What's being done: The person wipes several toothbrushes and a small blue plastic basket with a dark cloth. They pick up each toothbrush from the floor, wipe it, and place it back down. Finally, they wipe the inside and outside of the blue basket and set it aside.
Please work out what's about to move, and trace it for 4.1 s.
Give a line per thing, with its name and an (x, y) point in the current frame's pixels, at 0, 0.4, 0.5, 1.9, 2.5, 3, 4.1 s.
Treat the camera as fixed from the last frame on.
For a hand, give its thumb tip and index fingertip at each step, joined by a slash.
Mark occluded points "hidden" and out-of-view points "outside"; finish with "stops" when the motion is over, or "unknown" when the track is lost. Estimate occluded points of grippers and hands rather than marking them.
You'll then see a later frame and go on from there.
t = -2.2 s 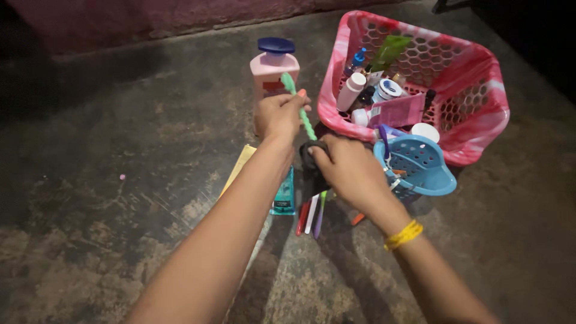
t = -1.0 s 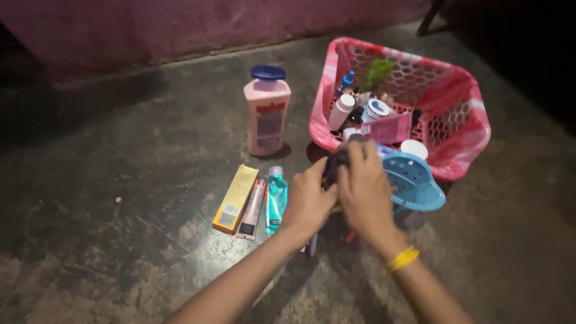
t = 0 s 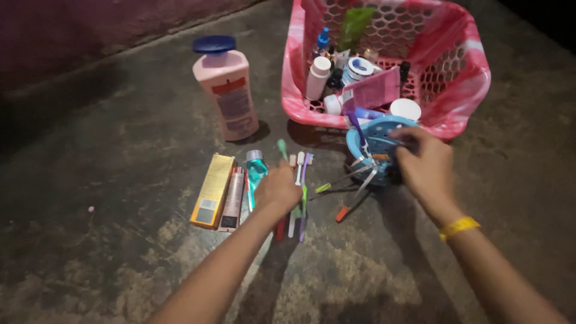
dark cloth: (400, 155) hidden hidden (344, 120) (318, 131) (338, 124) (335, 124)
green toothbrush: (288, 171) (289, 171) (288, 173) (226, 191) stops
purple and white toothbrush: (363, 142) (353, 128) (351, 131) (359, 77) (313, 178) (370, 150) (335, 162)
left hand: (296, 189)/(284, 171) (304, 180)/(294, 163) (304, 179)/(295, 163) (330, 138)/(329, 95) (329, 147)/(335, 150) (375, 148)/(383, 155) (327, 169)/(326, 160)
right hand: (400, 150)/(396, 133) (353, 140)/(353, 112) (353, 141)/(355, 122) (358, 68)/(361, 84) (325, 153)/(321, 122) (350, 124)/(358, 110) (349, 110)/(361, 81)

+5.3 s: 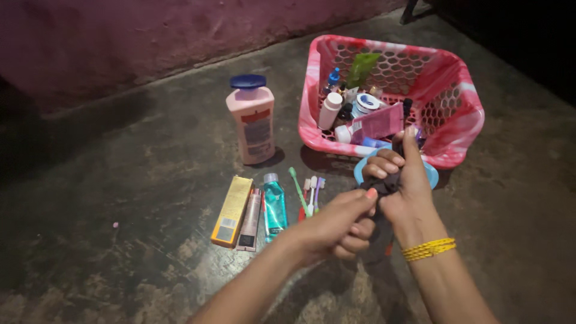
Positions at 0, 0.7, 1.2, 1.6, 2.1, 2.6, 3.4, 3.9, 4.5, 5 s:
dark cloth: (385, 183) (375, 161) (313, 155) (303, 176) (302, 175) (390, 135) (369, 126) (351, 121) (388, 154) (357, 171)
purple and white toothbrush: (383, 180) (370, 156) (306, 156) (287, 150) (277, 155) (345, 178) (354, 157) (335, 144) (362, 164) (361, 135)
left hand: (375, 194)/(373, 214) (356, 206)/(319, 163) (306, 136)/(319, 141) (276, 103)/(281, 106) (249, 93)/(252, 103) (338, 177)/(338, 175) (356, 165)/(349, 151) (335, 152)/(329, 137) (363, 178)/(354, 182) (350, 152)/(348, 173)
right hand: (412, 130)/(400, 137) (399, 139)/(367, 163) (316, 160)/(319, 143) (296, 170)/(305, 164) (298, 184)/(295, 173) (380, 129)/(378, 139) (369, 114)/(362, 119) (340, 115)/(332, 130) (403, 108)/(392, 125) (352, 135)/(344, 151)

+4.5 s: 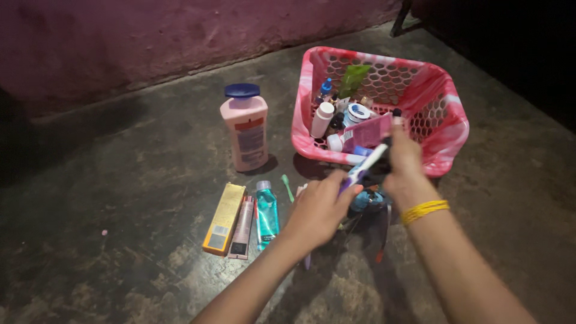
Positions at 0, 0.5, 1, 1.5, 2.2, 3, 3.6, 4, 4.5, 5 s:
dark cloth: (382, 164) (352, 180) (371, 174) (390, 187) (373, 165) (347, 166) (325, 173) (361, 173) (333, 169) (364, 164)
purple and white toothbrush: (356, 173) (355, 145) (358, 165) (364, 198) (359, 167) (329, 177) (319, 170) (348, 195) (319, 175) (348, 197)
left hand: (358, 187)/(349, 190) (345, 161)/(343, 181) (354, 176)/(342, 188) (361, 212)/(345, 218) (351, 179)/(340, 191) (326, 185)/(323, 200) (315, 189)/(310, 193) (346, 209)/(335, 214) (324, 189)/(322, 198) (346, 214)/(334, 222)
right hand: (396, 119)/(385, 135) (347, 145)/(339, 160) (382, 113)/(369, 134) (401, 139)/(392, 152) (389, 151)/(365, 151) (349, 181)/(351, 170) (324, 183)/(315, 186) (365, 153)/(356, 160) (335, 165)/(323, 173) (374, 153)/(366, 156)

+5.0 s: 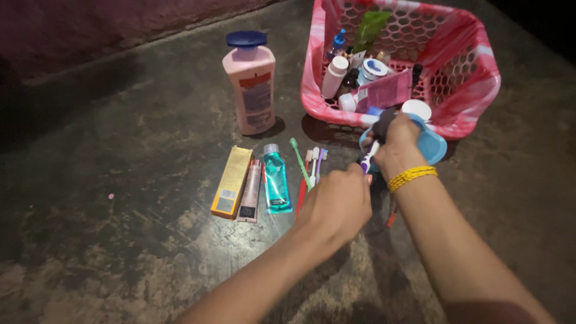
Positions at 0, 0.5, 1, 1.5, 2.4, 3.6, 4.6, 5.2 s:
dark cloth: (384, 126) (350, 145) (409, 140) (354, 167) (384, 151) (419, 177) (498, 93) (526, 110)
purple and white toothbrush: (367, 161) (348, 158) (393, 159) (315, 136) (376, 167) (316, 155) (325, 150) (325, 150)
metal tongue cleaner with orange tips: (393, 212) (393, 212) (393, 212) (393, 212) (393, 212) (403, 191) (544, 110) (516, 108)
left hand: (368, 178)/(354, 186) (347, 166)/(341, 172) (391, 170)/(377, 167) (326, 134)/(330, 140) (349, 207)/(351, 182) (312, 162)/(304, 148) (456, 88)/(448, 92) (477, 102)/(475, 111)
right hand: (396, 113)/(387, 117) (351, 126)/(344, 142) (415, 124)/(413, 127) (368, 148)/(359, 148) (396, 113)/(383, 111) (400, 187)/(420, 187) (476, 112)/(477, 100) (528, 123)/(516, 83)

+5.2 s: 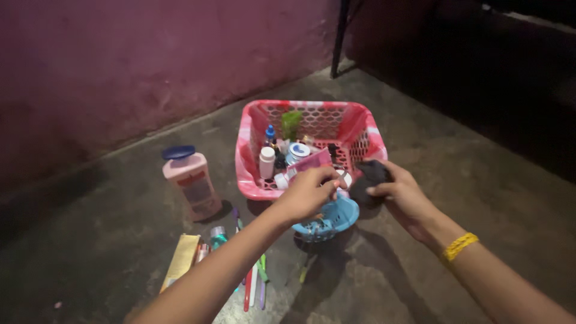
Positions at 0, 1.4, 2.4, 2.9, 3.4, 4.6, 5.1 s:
dark cloth: (370, 183) (295, 167) (292, 187) (303, 192) (313, 173) (296, 188) (294, 187)
metal tongue cleaner with orange tips: (340, 189) (249, 185) (259, 160) (242, 172) (276, 196) (267, 223) (269, 222)
left hand: (335, 182)/(339, 187) (299, 184)/(305, 187) (278, 182)/(280, 173) (270, 191)/(271, 159) (257, 172)/(257, 181) (293, 193)/(291, 190) (294, 197)/(290, 196)
right hand: (372, 192)/(361, 164) (289, 179)/(291, 154) (279, 179)/(277, 171) (291, 192)/(289, 191) (320, 173)/(314, 154) (300, 193)/(288, 178) (300, 194)/(289, 179)

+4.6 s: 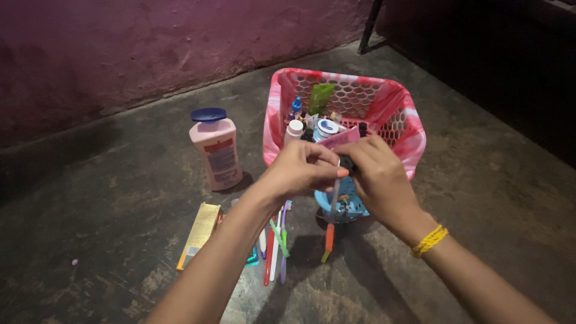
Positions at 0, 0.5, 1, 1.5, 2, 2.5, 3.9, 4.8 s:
dark cloth: (348, 164) (344, 163) (349, 167) (356, 165) (396, 233) (355, 250) (342, 168) (348, 162)
metal tongue cleaner with orange tips: (334, 200) (331, 199) (333, 203) (329, 212) (269, 198) (294, 219) (273, 193) (273, 193)
metal tongue cleaner with green tips: (331, 243) (331, 243) (331, 243) (331, 243) (331, 243) (326, 233) (329, 175) (335, 182)
left hand: (344, 170)/(339, 167) (343, 174)/(337, 172) (350, 183)/(344, 181) (338, 185)/(336, 182) (287, 198)/(285, 198) (306, 200)/(292, 202) (337, 167)/(339, 179) (336, 181)/(330, 191)
right hand: (352, 170)/(341, 152) (349, 172)/(340, 153) (346, 172)/(340, 156) (359, 170)/(346, 155) (372, 209)/(378, 216) (336, 229)/(337, 233) (347, 179)/(332, 152) (351, 170)/(336, 153)

